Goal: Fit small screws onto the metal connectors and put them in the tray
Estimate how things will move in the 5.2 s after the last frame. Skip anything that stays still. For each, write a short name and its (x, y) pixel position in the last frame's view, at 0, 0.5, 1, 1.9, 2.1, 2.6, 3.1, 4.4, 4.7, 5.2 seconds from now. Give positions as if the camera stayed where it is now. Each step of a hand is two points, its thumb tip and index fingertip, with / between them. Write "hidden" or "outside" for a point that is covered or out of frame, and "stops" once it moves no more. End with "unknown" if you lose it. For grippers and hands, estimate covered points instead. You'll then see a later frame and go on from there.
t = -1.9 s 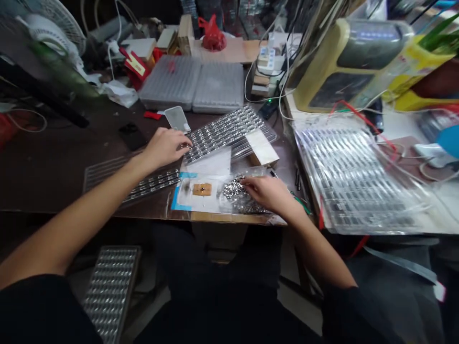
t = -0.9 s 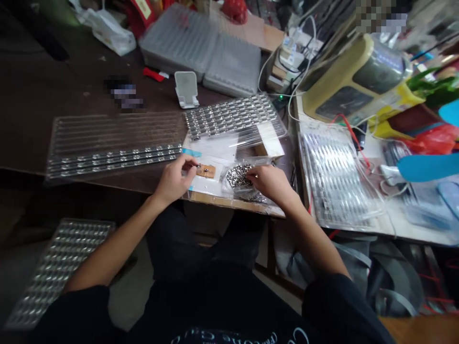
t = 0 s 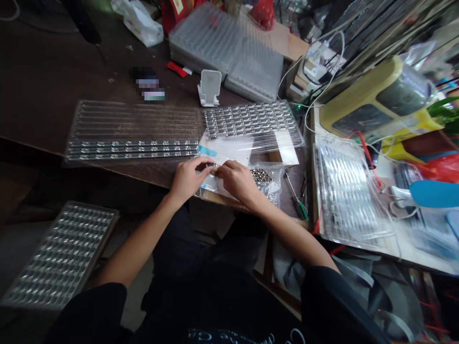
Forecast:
small metal connector: (211, 166) (215, 170) (217, 170) (205, 158) (212, 159) (224, 170) (222, 164) hidden hidden (166, 138)
left hand: (213, 166)/(214, 162) (219, 170)/(219, 167) (219, 171)/(220, 170) (207, 158)/(205, 158) (215, 159)/(212, 158) (225, 169)/(223, 169) (223, 162)/(222, 162) (213, 135)/(213, 136) (215, 138)/(215, 140) (208, 141)/(210, 140)
right hand: (220, 172)/(215, 173) (256, 179)/(253, 176) (257, 181)/(253, 182) (223, 175)/(212, 174) (232, 174)/(220, 172) (254, 164)/(246, 164) (256, 169)/(248, 171) (250, 178)/(244, 180) (254, 170)/(247, 173) (245, 165)/(238, 166)

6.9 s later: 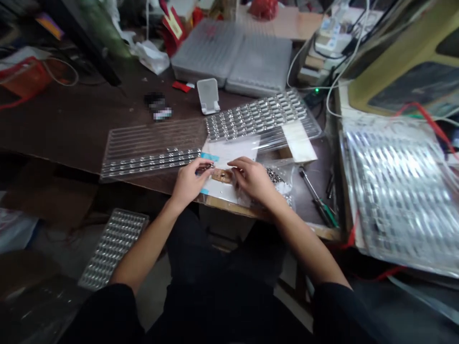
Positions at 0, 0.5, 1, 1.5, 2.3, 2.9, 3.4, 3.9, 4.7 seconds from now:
small metal connector: (209, 166) (220, 175) (219, 172) (211, 169) (213, 161) (227, 174) (208, 156) (179, 144) (173, 149)
left hand: (214, 169)/(215, 163) (225, 175)/(226, 174) (220, 171)/(221, 170) (211, 169)/(213, 166) (217, 163)/(216, 162) (230, 174)/(227, 174) (210, 153)/(208, 153) (182, 145)/(182, 148) (222, 142)/(222, 141)
right hand: (235, 169)/(227, 167) (262, 173)/(253, 175) (265, 184)/(262, 186) (258, 183)/(253, 182) (232, 179)/(219, 178) (258, 164)/(249, 158) (258, 171)/(249, 171) (259, 179)/(250, 178) (256, 175)/(247, 179)

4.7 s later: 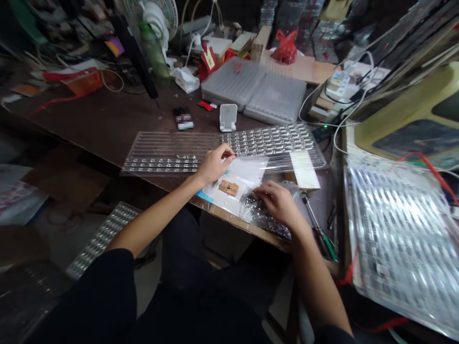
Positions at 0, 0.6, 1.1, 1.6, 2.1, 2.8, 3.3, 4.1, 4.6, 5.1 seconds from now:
small metal connector: (231, 157) (214, 174) (221, 182) (225, 186) (214, 175) (227, 182) (234, 185) (203, 152) (199, 152) (198, 154)
left hand: (231, 155)/(232, 155) (220, 176)/(218, 174) (226, 183)/(227, 182) (227, 186)/(229, 185) (219, 174)/(221, 173) (230, 182)/(230, 180) (234, 185)/(234, 185) (204, 152)/(203, 153) (197, 151)/(196, 152) (194, 153)/(196, 153)
right hand: (258, 191)/(249, 193) (230, 188)/(226, 188) (251, 184)/(244, 182) (266, 201)/(261, 202) (236, 184)/(227, 185) (252, 178)/(247, 171) (259, 181)/(252, 178) (263, 198)/(258, 198) stops

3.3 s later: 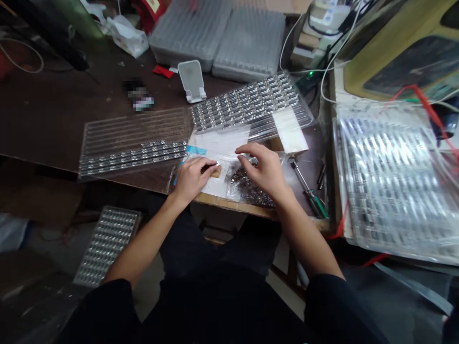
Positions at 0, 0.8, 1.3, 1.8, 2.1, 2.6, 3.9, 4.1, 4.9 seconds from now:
small metal connector: (213, 166) (169, 135) (162, 136) (163, 139) hidden hidden (164, 143) stops
small metal connector: hidden hidden hidden hidden hidden (209, 134) (196, 162) (195, 162) (201, 170)
left hand: (215, 166)/(216, 166) (172, 134)/(173, 137) (164, 135)/(164, 137) (161, 139)/(164, 138) (197, 129)/(200, 129) (209, 135)/(211, 132) (197, 162)/(200, 159) (197, 162)/(200, 160) (203, 168)/(205, 166)
right hand: (240, 156)/(232, 154) (249, 173)/(244, 173) (250, 172)/(246, 173) (248, 175)/(246, 174) (249, 174)/(245, 177) (234, 170)/(230, 171) (212, 172)/(206, 170) (210, 170)/(207, 170) (246, 170)/(242, 173)

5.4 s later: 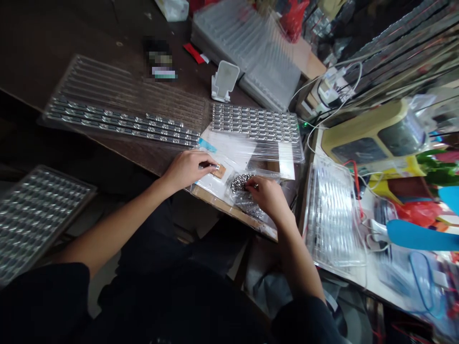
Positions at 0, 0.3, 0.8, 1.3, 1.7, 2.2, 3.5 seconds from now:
small metal connector: (213, 166) (211, 168) (206, 154) (222, 161) (222, 166) (222, 167) hidden
left hand: (215, 167)/(218, 166) (215, 168)/(217, 168) (209, 153)/(208, 151) (222, 162)/(221, 160) (224, 167)/(221, 167) (223, 168)/(221, 167) (184, 115)/(184, 118)
right hand: (249, 188)/(245, 187) (248, 178)/(241, 179) (219, 168)/(212, 168) (240, 163)/(230, 160) (254, 165)/(245, 161) (252, 167)/(243, 165) (418, 252)/(399, 235)

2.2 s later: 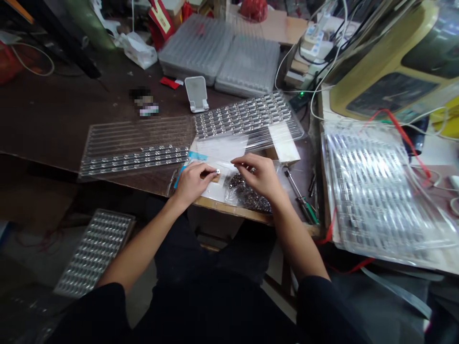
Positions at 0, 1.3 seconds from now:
left hand: (215, 172)/(214, 172) (173, 138)/(175, 141)
right hand: (237, 164)/(229, 164) outside/(439, 191)

